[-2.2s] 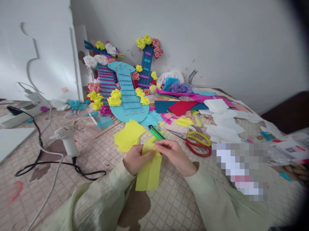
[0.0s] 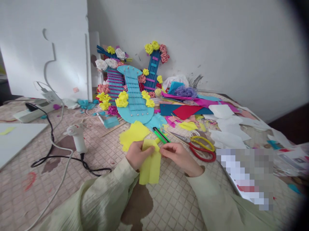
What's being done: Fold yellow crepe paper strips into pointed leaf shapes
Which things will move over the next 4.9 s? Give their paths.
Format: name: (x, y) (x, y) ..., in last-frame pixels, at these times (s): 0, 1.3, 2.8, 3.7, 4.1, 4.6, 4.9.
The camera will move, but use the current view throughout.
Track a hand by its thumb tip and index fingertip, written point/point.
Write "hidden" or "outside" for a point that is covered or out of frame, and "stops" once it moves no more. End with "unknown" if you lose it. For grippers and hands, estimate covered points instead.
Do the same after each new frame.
yellow crepe paper strip: (151, 162) (160, 177) stops
left hand: (156, 148)/(153, 152) (155, 157)/(154, 159) (154, 166)/(159, 161) (154, 168)/(159, 161) stops
right hand: (161, 151)/(158, 152) (162, 156)/(160, 160) (164, 157)/(158, 155) (165, 157)/(158, 155) (164, 158)/(157, 156) (163, 157)/(156, 155) (162, 159)/(156, 157)

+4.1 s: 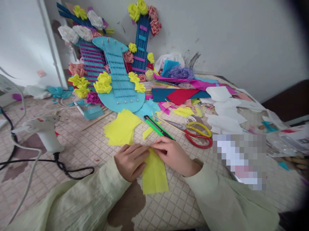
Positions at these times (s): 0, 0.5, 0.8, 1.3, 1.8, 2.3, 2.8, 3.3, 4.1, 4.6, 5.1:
yellow crepe paper strip: (154, 170) (154, 171) (154, 171) (155, 173) (155, 173) (155, 172) (155, 171) (154, 167) (156, 156) (150, 172) (151, 168)
left hand: (145, 162)/(152, 154) (145, 163)/(152, 155) (145, 164)/(152, 155) (147, 168)/(153, 157) (146, 169)/(153, 158) (147, 169)/(153, 158) (144, 168)/(151, 156) (144, 166)/(142, 144) (152, 149)/(150, 149) (147, 153)/(146, 151) (146, 153)/(148, 145)
right hand: (157, 150)/(148, 148) (156, 149)/(148, 147) (154, 150)/(148, 149) (151, 150)/(149, 149) (151, 150)/(148, 149) (151, 150)/(149, 148) (154, 148)/(149, 144) (156, 147)/(152, 141) (160, 151)/(158, 152) (152, 152)/(153, 157) (155, 149)/(153, 150)

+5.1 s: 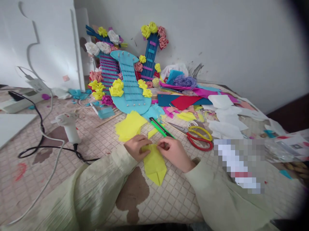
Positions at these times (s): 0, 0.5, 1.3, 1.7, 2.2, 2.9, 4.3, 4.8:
left hand: (151, 150)/(153, 144) (151, 149)/(153, 147) (151, 149)/(153, 146) (150, 150)/(153, 146) (152, 151)/(153, 145) (151, 157)/(154, 151) (149, 158)/(155, 153) (149, 158)/(154, 154)
right hand: (159, 147)/(157, 147) (158, 150)/(155, 151) (157, 150)/(154, 152) (156, 150)/(154, 154) (157, 152)/(154, 155) (158, 152)/(153, 155) (159, 152)/(158, 158) (158, 152)/(156, 156)

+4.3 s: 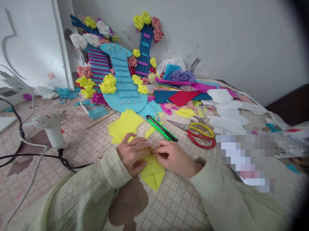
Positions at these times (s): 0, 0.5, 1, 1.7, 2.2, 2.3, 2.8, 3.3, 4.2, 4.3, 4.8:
left hand: (147, 161)/(153, 154) (147, 161)/(152, 156) (146, 161)/(152, 156) (146, 161)/(152, 154) (146, 162)/(152, 155) (146, 162)/(152, 154) (146, 161)/(152, 154) (146, 163)/(152, 154) (147, 153)/(149, 146) (145, 150)/(144, 141) (146, 150)/(152, 141)
right hand: (158, 154)/(156, 160) (157, 154)/(155, 158) (156, 155)/(154, 159) (157, 155)/(152, 157) (157, 154)/(151, 156) (157, 154)/(152, 157) (156, 153)/(153, 155) (158, 154)/(158, 159) (157, 149)/(153, 150) stops

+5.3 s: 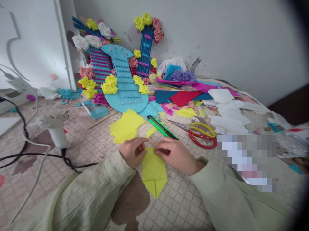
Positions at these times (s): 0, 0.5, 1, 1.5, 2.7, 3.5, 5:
left hand: (144, 149)/(149, 142) (147, 150)/(152, 147) (151, 154)/(153, 148) (151, 153)/(154, 147) (151, 153)/(155, 150) (153, 156)/(156, 152) (152, 153)/(155, 152)
right hand: (157, 152)/(154, 152) (157, 154)/(154, 154) (158, 157)/(154, 160) (158, 157)/(155, 161) (158, 157)/(157, 162) (160, 155)/(160, 161) (165, 158)/(168, 165)

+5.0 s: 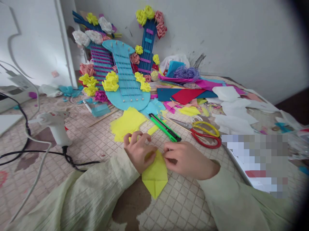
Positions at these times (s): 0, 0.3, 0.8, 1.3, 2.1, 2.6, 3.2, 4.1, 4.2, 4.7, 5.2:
left hand: (154, 152)/(156, 151) (156, 151)/(156, 151) (157, 154)/(156, 150) (157, 154)/(156, 151) (147, 148)/(148, 141) (148, 151)/(148, 148) (149, 152)/(151, 148) (150, 152)/(155, 141) (151, 153)/(156, 143) (151, 153)/(155, 151) (151, 154)/(153, 152)
right hand: (167, 158)/(169, 164) (166, 156)/(167, 162) (167, 155)/(169, 162) (163, 153)/(160, 157) (158, 151)/(159, 155) stops

